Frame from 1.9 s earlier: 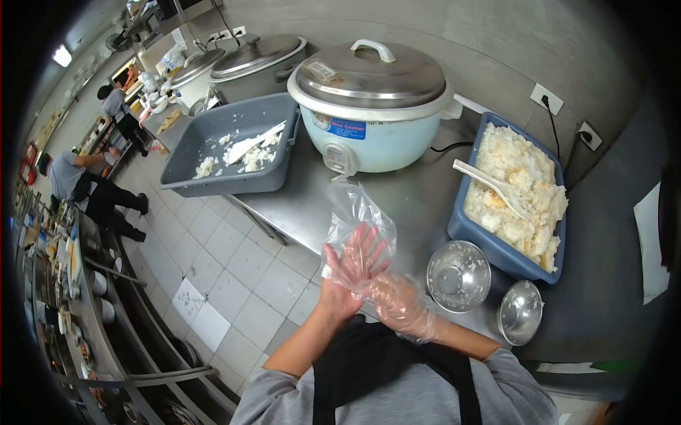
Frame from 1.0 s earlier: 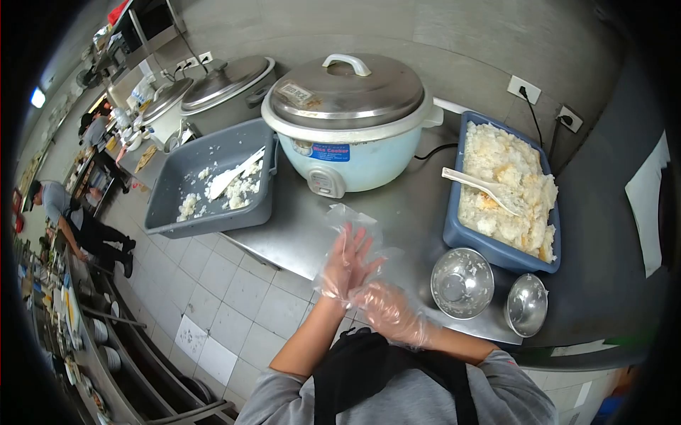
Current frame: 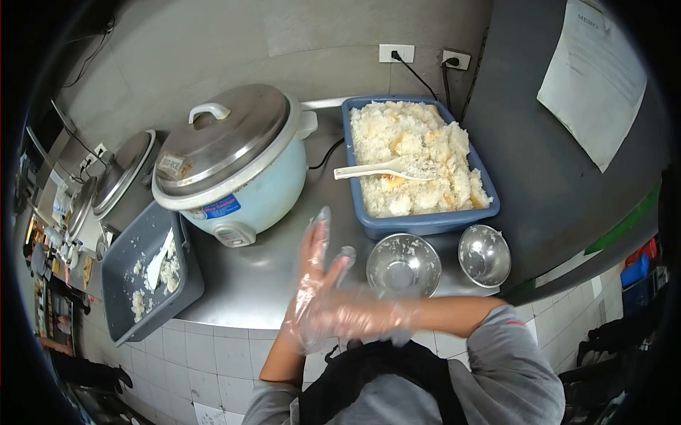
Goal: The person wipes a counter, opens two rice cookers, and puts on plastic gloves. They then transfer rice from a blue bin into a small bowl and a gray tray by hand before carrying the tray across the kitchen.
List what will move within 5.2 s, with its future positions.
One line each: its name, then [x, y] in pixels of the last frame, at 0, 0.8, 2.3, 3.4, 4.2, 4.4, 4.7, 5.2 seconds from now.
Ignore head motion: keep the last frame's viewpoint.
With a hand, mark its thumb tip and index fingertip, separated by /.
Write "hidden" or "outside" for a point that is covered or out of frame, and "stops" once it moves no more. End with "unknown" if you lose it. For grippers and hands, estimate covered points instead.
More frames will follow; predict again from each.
cream slotted rice paddle: [385, 170] [434, 120] [455, 122] [158, 285] [169, 275] stops
left hand: [350, 258]/[326, 221] [426, 155]/[417, 143] [435, 150]/[425, 136] [174, 347]/[176, 325] [217, 294]/[231, 289] [254, 284]/[260, 267] [395, 217]/[382, 192] [432, 188]/[415, 159]
right hand: [326, 335]/[313, 330] [429, 98]/[426, 111] [489, 72]/[480, 88] [144, 300]/[141, 296] [344, 314]/[341, 305] [367, 252]/[366, 240] [462, 190]/[466, 164] [453, 174]/[450, 153]

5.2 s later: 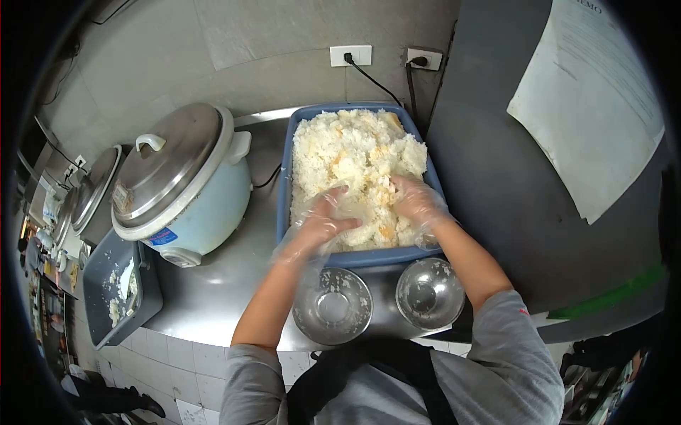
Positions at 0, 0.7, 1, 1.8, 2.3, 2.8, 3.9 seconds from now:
left hand: [359, 225]/[345, 188] [363, 153]/[350, 158] [345, 134]/[346, 148] [370, 163]/[362, 143] [334, 148]/[321, 145] [354, 178]/[329, 140] [368, 179]/[362, 153]
right hand: [397, 202]/[395, 176] [358, 149]/[361, 152] [357, 157]/[361, 143] [373, 156]/[368, 139] [378, 146]/[379, 144] [370, 189]/[381, 148] [369, 165]/[366, 147]

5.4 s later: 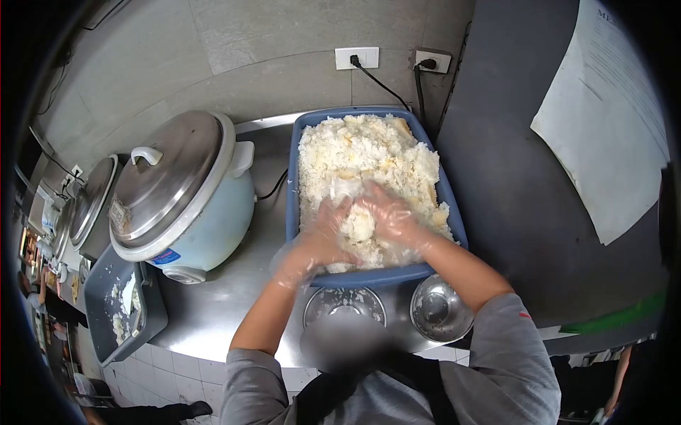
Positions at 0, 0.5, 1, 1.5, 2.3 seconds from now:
left hand: [357, 262]/[345, 197] [348, 226]/[343, 203] [347, 166]/[341, 163] [361, 163]/[361, 146] [347, 223]/[339, 195]
right hand: [382, 219]/[359, 200] [371, 167]/[385, 147] [378, 174]/[394, 158] [396, 163]/[394, 134] [394, 224]/[391, 197]

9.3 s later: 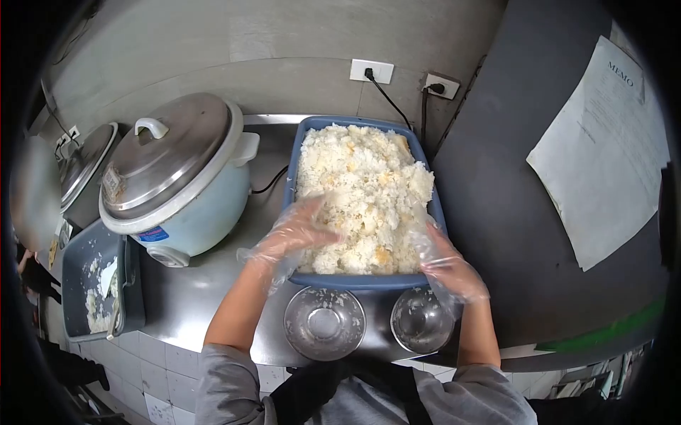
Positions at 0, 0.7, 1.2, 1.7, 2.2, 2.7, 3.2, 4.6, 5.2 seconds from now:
left hand: [339, 239]/[321, 191] [428, 290]/[415, 257] [403, 281]/[398, 260] [354, 219]/[330, 174] [346, 205]/[326, 168] [374, 195]/[365, 164] [363, 156]/[352, 144] [354, 209]/[338, 178] [350, 183]/[340, 158]
right hand: [419, 265]/[429, 227] [430, 224]/[443, 179] [413, 201]/[417, 189] [433, 246]/[439, 227] [418, 250]/[423, 211] [371, 221]/[391, 178] [388, 143]/[396, 146] [380, 164]/[392, 153] [387, 201]/[387, 165]

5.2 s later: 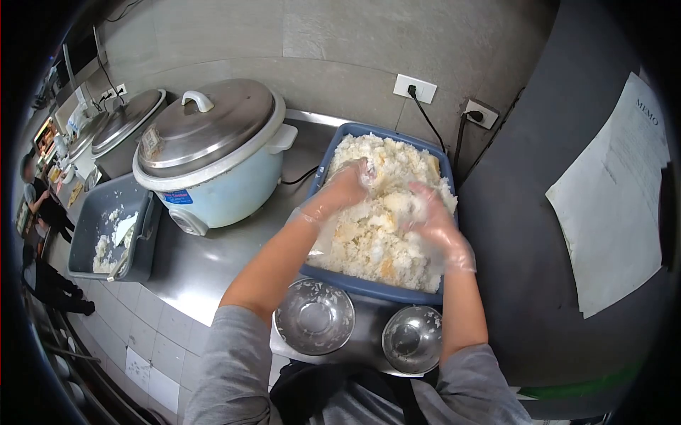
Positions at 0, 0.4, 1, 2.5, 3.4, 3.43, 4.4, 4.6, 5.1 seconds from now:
heap of cooked white rice: [381, 210] [381, 206] [383, 209] [383, 200] [389, 210] [389, 211] [400, 207] [395, 204] [391, 205]
left hand: [372, 195]/[368, 169] [366, 231]/[366, 197] [375, 212]/[352, 186] [393, 205]/[382, 173] [395, 184]/[381, 163] [392, 192]/[381, 165] [416, 187]/[414, 152] [409, 175]/[404, 151] [398, 189]/[377, 158]
right hand: [402, 219]/[410, 184] [390, 233]/[378, 206] [411, 153]/[427, 146] [375, 212]/[383, 182] [415, 193]/[430, 161] [417, 205]/[431, 172] [418, 184]/[427, 177] [428, 162]/[428, 169] [414, 189]/[421, 170]

